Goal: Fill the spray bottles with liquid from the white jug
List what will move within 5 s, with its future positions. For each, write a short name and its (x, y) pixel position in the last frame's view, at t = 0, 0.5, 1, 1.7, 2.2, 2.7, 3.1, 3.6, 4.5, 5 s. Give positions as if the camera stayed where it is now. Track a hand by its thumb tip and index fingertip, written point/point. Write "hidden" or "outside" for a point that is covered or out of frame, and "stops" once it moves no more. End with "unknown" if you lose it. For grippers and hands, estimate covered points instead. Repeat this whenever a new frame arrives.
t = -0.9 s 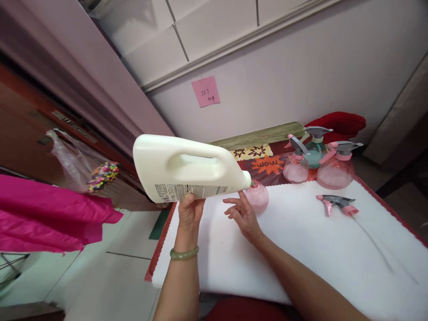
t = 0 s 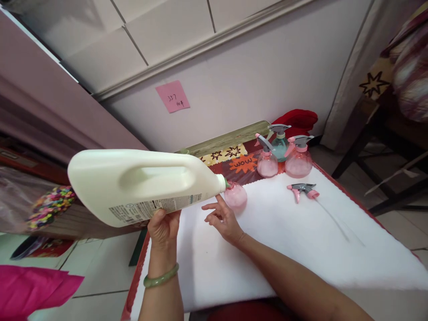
white jug with green spout: (143, 185) (144, 183) (145, 184) (145, 183) (144, 182) (144, 181) (143, 180) (143, 179) (143, 174) (143, 171)
left hand: (165, 206)/(151, 188) (165, 205)/(149, 186) (164, 206)/(151, 188) (164, 206)/(151, 187) (164, 205)/(150, 187) (164, 204)/(151, 185) (165, 203)/(152, 185) (165, 202)/(151, 183) (165, 199)/(155, 180) (165, 197)/(154, 177)
right hand: (207, 217)/(213, 191) (207, 217)/(212, 191) (206, 218)/(212, 191) (207, 218)/(212, 191) (207, 218)/(213, 191) (206, 218)/(212, 191) (206, 218)/(212, 190) (206, 219)/(212, 191) (204, 221)/(203, 202) (204, 221)/(202, 204)

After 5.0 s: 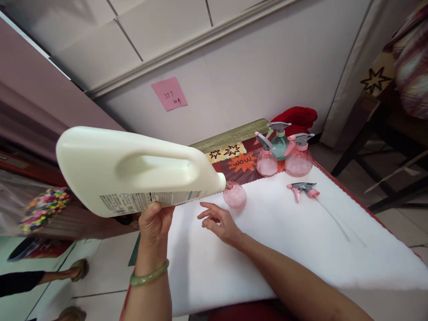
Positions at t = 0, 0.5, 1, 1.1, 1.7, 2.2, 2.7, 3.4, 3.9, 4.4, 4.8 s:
white jug with green spout: (136, 173) (137, 170) (139, 164) (140, 163) (145, 158) (146, 156) (147, 153) (149, 148) (150, 147) (149, 194) (159, 220)
left hand: (161, 199)/(149, 179) (161, 198)/(148, 177) (162, 194)/(149, 172) (163, 193)/(150, 171) (163, 190)/(150, 168) (164, 189)/(149, 166) (165, 188)/(152, 167) (167, 185)/(152, 161) (168, 185)/(152, 159) (146, 211)/(151, 195) (156, 239)/(176, 217)
right hand: (202, 223)/(200, 205) (202, 224)/(200, 206) (201, 224)/(199, 207) (201, 224)/(199, 207) (200, 226)/(199, 211) (200, 225)/(216, 225) (201, 221)/(217, 231) (201, 222)/(213, 233) (200, 222)/(213, 233) (200, 222)/(202, 202) (170, 232)/(186, 204)

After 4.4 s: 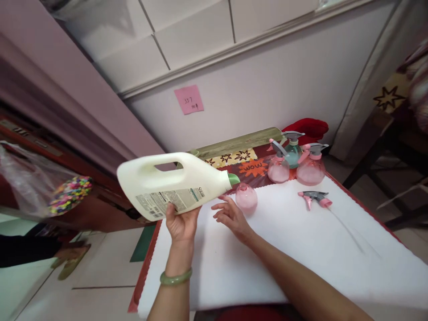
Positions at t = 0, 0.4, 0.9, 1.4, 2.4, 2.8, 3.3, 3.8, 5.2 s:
white jug with green spout: (174, 185) (185, 208) (182, 226) (188, 217) (138, 199) (155, 193) (162, 200) (154, 202) (154, 202)
pink translucent bottle: (246, 198) (246, 198) (246, 198) (246, 198) (246, 198) (246, 198) (246, 198) (246, 198) (225, 216)
grey and pink spray head with tube: (314, 198) (314, 198) (314, 198) (314, 198) (314, 198) (315, 198) (315, 197) (312, 189) (293, 190)
left hand: (170, 200)/(174, 187) (177, 227)/(194, 209) (176, 255)/(160, 243) (183, 229)/(170, 213) (138, 208)/(120, 211) (151, 196)/(146, 198) (162, 202)/(155, 205) (179, 217)/(157, 211) (214, 224)/(222, 208)
right hand: (216, 216)/(217, 198) (193, 220)/(205, 198) (185, 229)/(190, 193) (287, 203)/(288, 194) (322, 206)/(328, 207) (324, 208)/(328, 208) (320, 203)/(325, 205) (314, 198)/(322, 202) (249, 194)/(264, 175)

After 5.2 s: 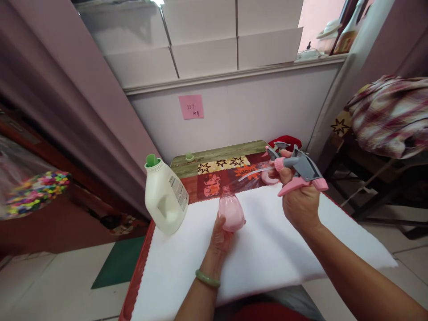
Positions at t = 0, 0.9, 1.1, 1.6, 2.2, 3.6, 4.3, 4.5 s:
pink translucent bottle: (231, 210) (232, 215) (233, 215) (235, 215) (233, 214) (233, 215) (235, 215) (237, 216)
grey and pink spray head with tube: (301, 170) (279, 178) (258, 179) (249, 183) (250, 181) (248, 182) (260, 189) (259, 189)
left hand: (224, 215)/(227, 204) (217, 210)/(231, 207) (216, 209)/(233, 207) (222, 218)/(239, 211) (212, 212)/(245, 222) (220, 215)/(237, 212) (216, 217)/(224, 203) (218, 211)/(247, 226)
right hand: (276, 169)/(283, 158) (259, 179)/(259, 174) (245, 186)/(245, 181) (240, 188)/(238, 192) (241, 184)/(234, 187) (238, 183)/(233, 189) (247, 188)/(240, 193) (246, 189)/(239, 195)

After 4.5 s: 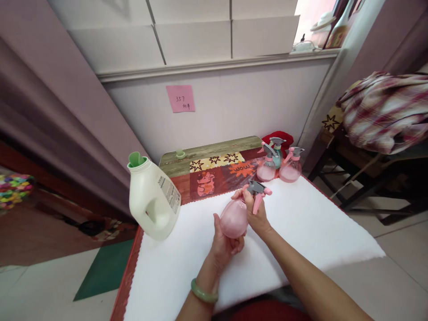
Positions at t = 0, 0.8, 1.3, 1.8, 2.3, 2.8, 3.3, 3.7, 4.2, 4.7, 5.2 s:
pink translucent bottle: (234, 218) (228, 215) (232, 213) (232, 216) (232, 214) (231, 223) (230, 222) (240, 210) (301, 181) (298, 184) (297, 187)
grey and pink spray head with tube: (257, 189) (254, 191) (254, 191) (254, 192) (253, 188) (236, 185) (237, 188) (244, 187) (311, 164) (305, 167) (305, 168)
left hand: (214, 214)/(245, 228) (241, 228)/(216, 204) (221, 215)/(237, 212) (225, 221)/(230, 205) (240, 229)/(222, 210) (213, 215)/(237, 217) (216, 218)/(231, 210) (234, 219)/(234, 204) (237, 214)/(243, 215) (242, 219)/(242, 218) (247, 218)/(237, 198)
right hand: (244, 190)/(237, 197) (242, 191)/(231, 195) (242, 192)/(234, 195) (241, 193)/(234, 195) (240, 190)/(232, 195) (233, 201)/(228, 196) (224, 213)/(232, 192) (232, 226)/(244, 200) (292, 186)/(307, 172) (291, 190)/(313, 177) (258, 230)/(234, 212)

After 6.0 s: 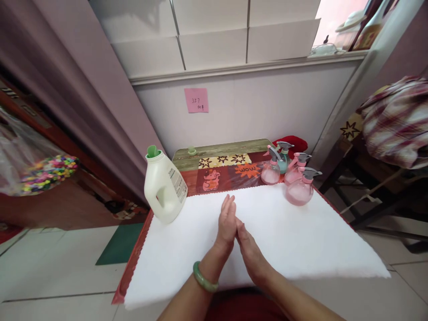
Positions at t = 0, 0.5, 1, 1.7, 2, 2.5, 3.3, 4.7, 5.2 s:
left hand: (233, 201)/(235, 197) (251, 219)/(253, 223) (230, 196)/(232, 210) (214, 164)/(218, 158) (223, 159)/(232, 159) (223, 166)/(235, 171) (231, 163)/(224, 150) (218, 178)/(218, 151) (219, 178)/(219, 150)
right hand: (239, 224)/(225, 214) (233, 210)/(237, 232) (210, 218)/(221, 224) (229, 188)/(217, 172) (234, 168)/(229, 191) (229, 166)/(230, 188) (231, 162)/(233, 146) (244, 171)/(239, 147) (244, 170)/(241, 146)

